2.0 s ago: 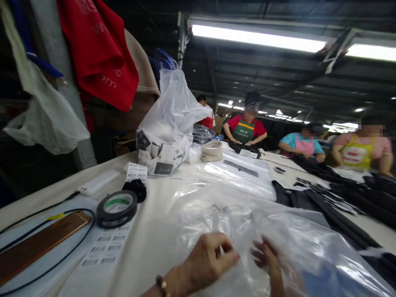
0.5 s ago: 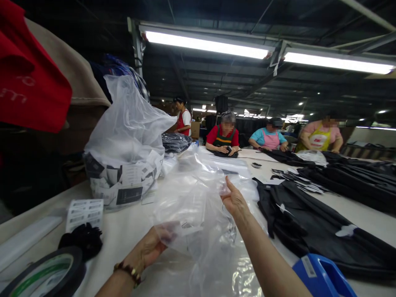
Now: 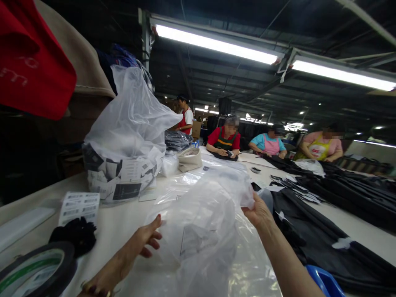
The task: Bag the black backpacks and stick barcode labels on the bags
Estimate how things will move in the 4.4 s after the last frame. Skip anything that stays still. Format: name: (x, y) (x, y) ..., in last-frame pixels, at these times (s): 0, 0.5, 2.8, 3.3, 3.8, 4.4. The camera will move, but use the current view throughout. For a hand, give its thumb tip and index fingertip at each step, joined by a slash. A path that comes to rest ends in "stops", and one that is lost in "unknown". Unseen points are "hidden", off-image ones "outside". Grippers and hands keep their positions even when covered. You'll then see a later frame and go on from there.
clear plastic bag: (207, 223) (210, 246) outside outside outside outside
clear plastic bag: hidden (194, 203) (205, 257) hidden hidden (205, 268)
left hand: (161, 215)/(164, 226) (182, 192)/(181, 200) (163, 219)/(168, 197) unknown
right hand: (247, 184)/(248, 186) (243, 201)/(250, 196) (278, 268)/(277, 265) (323, 273)/(333, 283) (311, 250)/(318, 254) (320, 244)/(323, 244)

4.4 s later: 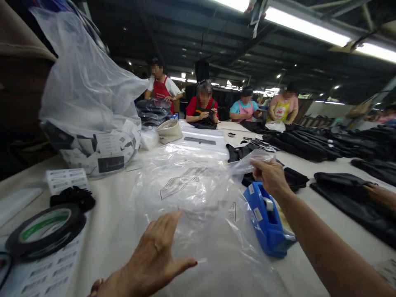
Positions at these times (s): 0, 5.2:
clear plastic bag: (226, 227) (110, 163)
left hand: (190, 255)/(182, 213) outside

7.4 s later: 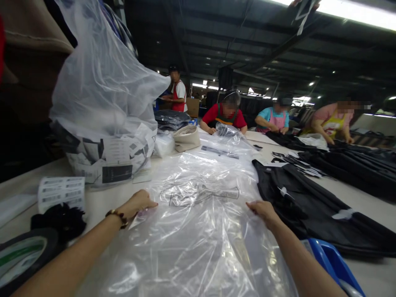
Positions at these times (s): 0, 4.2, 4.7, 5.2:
clear plastic bag: (195, 231) (211, 186) stops
black backpack: (322, 214) outside (195, 256) (197, 244)
left hand: (159, 201)/(148, 206) (154, 215)/(151, 210) (181, 187)/(176, 185) (176, 175)/(176, 178)

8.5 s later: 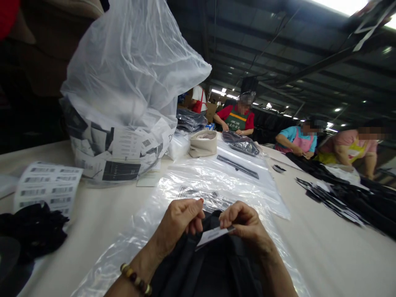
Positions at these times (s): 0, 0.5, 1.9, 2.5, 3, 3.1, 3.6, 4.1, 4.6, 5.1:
black hang tag: hidden hidden (219, 214) (212, 204) hidden hidden hidden hidden hidden (227, 262)
white barcode hang tag: (214, 235) (221, 256) (224, 249) (240, 232) (240, 231) (240, 231) (238, 235) (233, 265) (240, 296) hidden
left hand: (205, 205)/(205, 222) (209, 224)/(204, 230) (215, 222)/(206, 236) (208, 214)/(203, 230) (219, 249)/(227, 241) (213, 242)/(226, 240) (215, 234)/(227, 241) (214, 248)/(217, 233) (202, 264)/(204, 233) (208, 224)/(205, 219)
right hand: (227, 230)/(231, 221) (237, 253)/(240, 257) (225, 252)/(222, 252) (236, 235)/(234, 231) (245, 247)/(235, 235) (243, 247)/(232, 233) (250, 226)/(232, 229) (237, 256)/(233, 252) (246, 289)/(242, 269) (248, 290)/(236, 292)

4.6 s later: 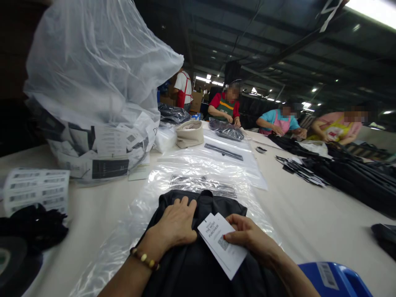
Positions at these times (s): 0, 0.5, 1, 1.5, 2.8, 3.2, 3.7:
black backpack: (198, 264) (198, 264) (198, 264) (198, 264) (198, 264) outside outside
black hang tag: hidden (210, 222) (202, 249) (200, 250) (198, 260) stops
left hand: (193, 231)/(195, 209) (197, 201)/(194, 198) (199, 219)/(191, 205) (183, 230)/(179, 220) (168, 254)/(166, 251) outside outside
right hand: (225, 237)/(224, 227) (226, 238)/(218, 241) (191, 285)/(194, 255) (199, 257)/(201, 229) (230, 268)/(222, 244) outside outside

